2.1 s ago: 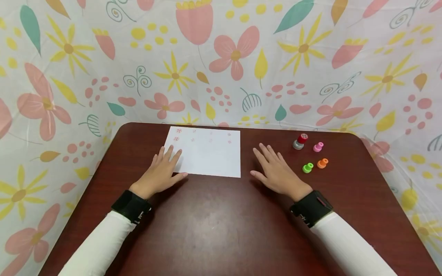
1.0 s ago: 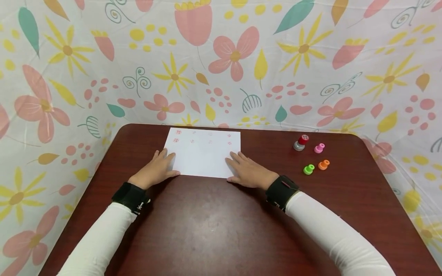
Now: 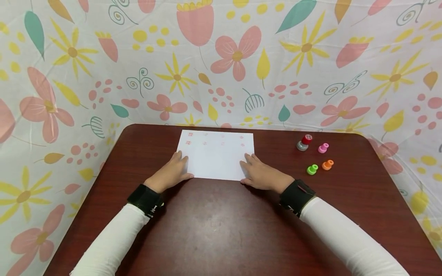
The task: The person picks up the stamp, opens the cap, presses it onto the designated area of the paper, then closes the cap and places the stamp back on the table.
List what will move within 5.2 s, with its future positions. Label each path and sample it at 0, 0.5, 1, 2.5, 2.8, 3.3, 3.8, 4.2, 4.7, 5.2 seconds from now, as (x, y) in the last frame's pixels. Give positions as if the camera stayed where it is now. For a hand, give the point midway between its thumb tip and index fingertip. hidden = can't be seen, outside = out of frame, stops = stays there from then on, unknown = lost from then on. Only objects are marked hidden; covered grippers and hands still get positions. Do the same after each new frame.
white paper sheet with stamp marks: (216, 154) (225, 155) (234, 156) (251, 155) stops
grey stamp cap: (302, 147) (302, 147) (302, 147) (302, 147) (302, 147) (302, 147) (302, 147) (302, 147) (301, 148) (295, 141)
left hand: (196, 167) (205, 168) (215, 169) (231, 175) (232, 174) (232, 173) (224, 177) (220, 181) (217, 177) (210, 157)
right hand: (248, 171) (258, 173) (267, 174) (283, 174) (284, 173) (295, 156) (310, 139) (311, 141) (310, 143) (306, 140)

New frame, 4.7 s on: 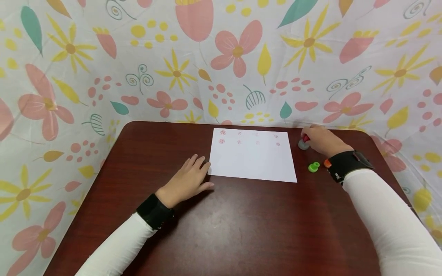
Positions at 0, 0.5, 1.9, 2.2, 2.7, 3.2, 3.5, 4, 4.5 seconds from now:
red and grey stamp: (305, 140) (301, 135) (251, 151) (250, 151) (247, 152) (248, 153) (248, 153) (258, 146) (240, 151)
grey stamp cap: (303, 146) (296, 139) (238, 150) (236, 150) (233, 151) (233, 151) (233, 152) (210, 140) (206, 139)
left hand: (217, 175) (210, 155) (249, 149) (248, 150) (245, 151) (245, 152) (245, 151) (220, 140) (216, 138)
right hand: (311, 141) (307, 137) (258, 154) (256, 153) (253, 155) (254, 156) (254, 155) (266, 149) (247, 152)

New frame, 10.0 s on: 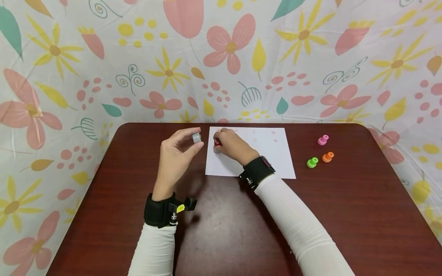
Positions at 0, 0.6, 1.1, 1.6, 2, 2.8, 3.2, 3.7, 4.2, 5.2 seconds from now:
red and grey stamp: (218, 143) (226, 135) (233, 142) (233, 145) (234, 147) (231, 147) (219, 147) (187, 138) (173, 133) (170, 133)
grey stamp cap: (197, 138) (199, 139) (208, 140) (215, 145) (219, 147) (218, 151) (213, 151) hidden hidden (173, 139)
left hand: (209, 137) (211, 137) (219, 140) (228, 145) (230, 148) (235, 148) (225, 148) (196, 139) (183, 133) (179, 131)
right hand: (222, 145) (229, 135) (242, 142) (241, 147) (240, 149) (237, 145) (235, 146) (258, 142) (284, 137) (316, 133)

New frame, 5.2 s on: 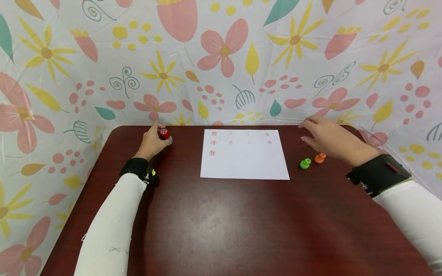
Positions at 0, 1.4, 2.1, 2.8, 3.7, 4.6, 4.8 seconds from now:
pink stamp: hidden (314, 142) (314, 136) (286, 134) (253, 147) (247, 151) (248, 150)
pink stamp cap: hidden (313, 145) (312, 140) (281, 135) (245, 146) (239, 150) (232, 147)
left hand: (173, 133) (198, 165) (207, 166) (227, 152) (250, 146) (248, 150) (242, 147)
right hand: (308, 134) (320, 143) (320, 137) (290, 135) (257, 150) (251, 155) (251, 154)

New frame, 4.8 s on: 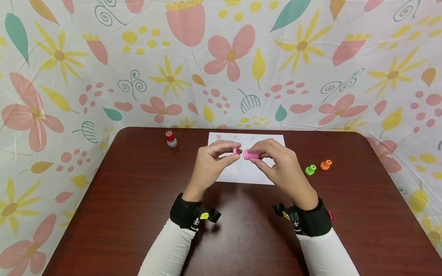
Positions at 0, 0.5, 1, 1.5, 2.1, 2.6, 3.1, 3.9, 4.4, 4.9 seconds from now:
pink stamp: (251, 155) (244, 152) (239, 148) (236, 150) (235, 153) (234, 153) (235, 153) (234, 154) (234, 151) (240, 143)
pink stamp cap: (236, 151) (217, 142) (213, 141) stops
left hand: (246, 151) (227, 141) (222, 140) stops
right hand: (255, 159) (248, 155) (242, 150) (241, 151) (242, 153) (242, 152) (243, 151) (242, 152) (241, 151) (243, 145)

